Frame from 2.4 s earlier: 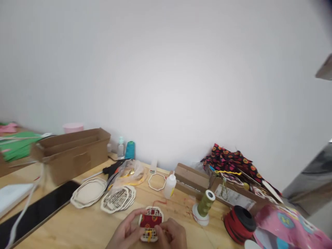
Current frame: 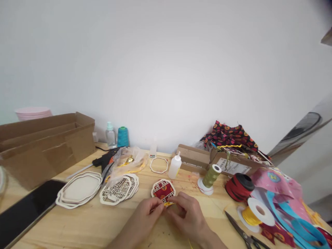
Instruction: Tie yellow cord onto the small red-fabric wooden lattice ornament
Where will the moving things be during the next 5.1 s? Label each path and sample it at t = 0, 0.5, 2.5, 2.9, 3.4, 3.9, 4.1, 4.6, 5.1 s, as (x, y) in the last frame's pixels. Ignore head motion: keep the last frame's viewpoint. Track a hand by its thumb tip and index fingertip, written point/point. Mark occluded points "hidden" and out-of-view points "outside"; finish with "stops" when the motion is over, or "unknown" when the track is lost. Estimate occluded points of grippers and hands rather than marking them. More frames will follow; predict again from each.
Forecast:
length of yellow cord: (167, 204) (166, 209) (166, 203) (166, 204) (167, 204) (170, 207) (171, 208) (170, 211) (169, 210)
right hand: (170, 209)/(167, 200) (169, 204)/(167, 211) (171, 209)/(165, 209) (171, 208)/(166, 209) (172, 205)/(166, 206) (169, 209)/(170, 214) (197, 228)/(194, 233) (171, 216)/(170, 216) (172, 217)/(169, 219)

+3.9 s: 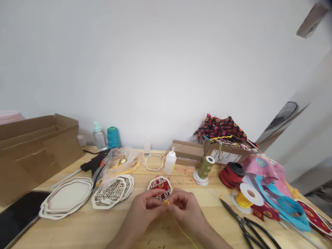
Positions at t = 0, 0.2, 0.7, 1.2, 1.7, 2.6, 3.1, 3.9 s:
left hand: (167, 205)/(165, 191) (165, 204)/(163, 193) (166, 210)/(166, 207) (166, 209)/(168, 214) (166, 199)/(166, 202) (171, 205)/(174, 213) (169, 204)/(172, 208) (169, 204)/(174, 214)
right hand: (166, 204)/(167, 209) (194, 218)/(191, 224) (168, 211)/(168, 211) (170, 211)/(167, 214) (177, 196)/(174, 200) (182, 193)/(178, 196) (173, 200)/(171, 192) (170, 197)/(166, 204)

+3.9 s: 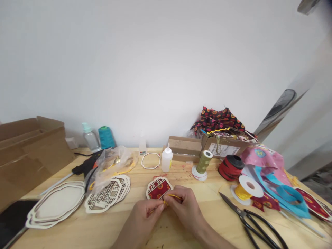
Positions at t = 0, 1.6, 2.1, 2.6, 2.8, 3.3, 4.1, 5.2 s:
left hand: (165, 204)/(171, 213) (164, 203)/(173, 205) (162, 204)/(169, 203) (167, 209)/(167, 223) (164, 203)/(167, 220) (165, 203)/(170, 216) (160, 200)/(160, 216) (165, 205)/(167, 221)
right hand: (166, 196)/(163, 203) (166, 201)/(161, 205) (166, 206)/(158, 204) (162, 199)/(161, 199) (165, 195)/(162, 203) (165, 193)/(172, 212) (161, 196)/(159, 205) (166, 199)/(158, 200)

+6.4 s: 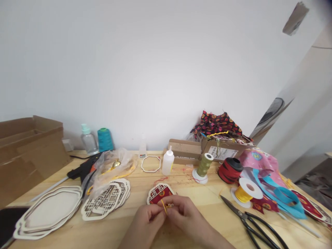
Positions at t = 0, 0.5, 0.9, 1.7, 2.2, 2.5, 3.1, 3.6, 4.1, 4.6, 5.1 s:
length of yellow cord: (164, 207) (165, 205) (165, 204) (171, 208) (168, 213) (169, 211) (171, 205) (173, 206) (172, 207) stops
left hand: (168, 210)/(171, 224) (167, 203)/(160, 226) (166, 204)/(169, 208) (168, 210)/(165, 201) (170, 211)/(167, 218) (169, 210)/(170, 216) (172, 207)/(173, 208) (171, 210)/(173, 213) (172, 208)/(168, 217) (171, 208)/(172, 212) (171, 209)/(176, 212)
right hand: (166, 208)/(160, 205) (168, 212)/(162, 209) (169, 210)/(164, 213) (203, 199)/(198, 204) (168, 219)/(171, 217) (175, 208)/(171, 211) (182, 188)/(179, 195) (181, 194)/(176, 202) (182, 186)/(180, 194) (172, 204)/(167, 205) (171, 200)/(168, 206)

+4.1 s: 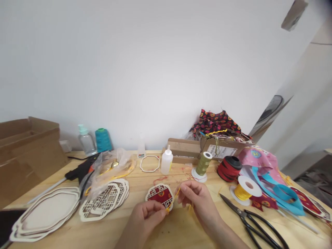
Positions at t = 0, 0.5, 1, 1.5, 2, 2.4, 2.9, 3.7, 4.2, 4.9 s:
red-fabric wooden lattice ornament: (159, 198) (162, 198) (161, 198) (164, 201) (164, 201) (164, 203) (164, 203) (163, 205) (163, 204) (166, 206)
length of yellow cord: (170, 206) (168, 206) (170, 207) (171, 212) (170, 214) (169, 214) (170, 215) (169, 213) (166, 215) (169, 213)
left hand: (170, 208)/(167, 216) (169, 208)/(171, 211) (170, 208)/(175, 211) (175, 215)/(172, 241) (169, 212)/(173, 211) (171, 214)/(174, 220) (169, 213)/(171, 218) (168, 213)/(171, 217) (165, 208)/(168, 213) (168, 208)/(169, 215)
right hand: (181, 185)/(179, 193) (171, 204)/(166, 205) (169, 200)/(166, 205) (167, 205)/(164, 209) (169, 203)/(166, 207) (170, 201)/(167, 206) (170, 199)/(168, 204) (172, 199)/(169, 204) (172, 201)/(169, 207) (173, 196)/(170, 200)

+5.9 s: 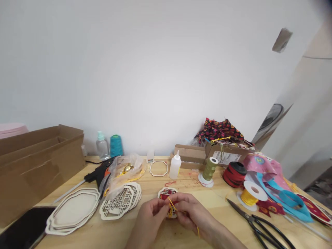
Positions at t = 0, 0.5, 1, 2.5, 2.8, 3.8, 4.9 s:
length of yellow cord: (172, 206) (172, 206) (172, 208) (170, 207) (170, 209) (178, 215) (176, 210)
left hand: (170, 204)/(174, 208) (174, 208)/(176, 210) (173, 204)/(175, 217) (171, 206)/(169, 193) (174, 212)/(173, 199) (176, 214)/(174, 206) (175, 206)/(176, 207)
right hand: (174, 207)/(166, 204) (175, 211)/(166, 207) (175, 210)/(170, 209) (177, 210)/(169, 211) (172, 207)/(171, 212) (192, 204)/(188, 205) (180, 205)/(177, 205)

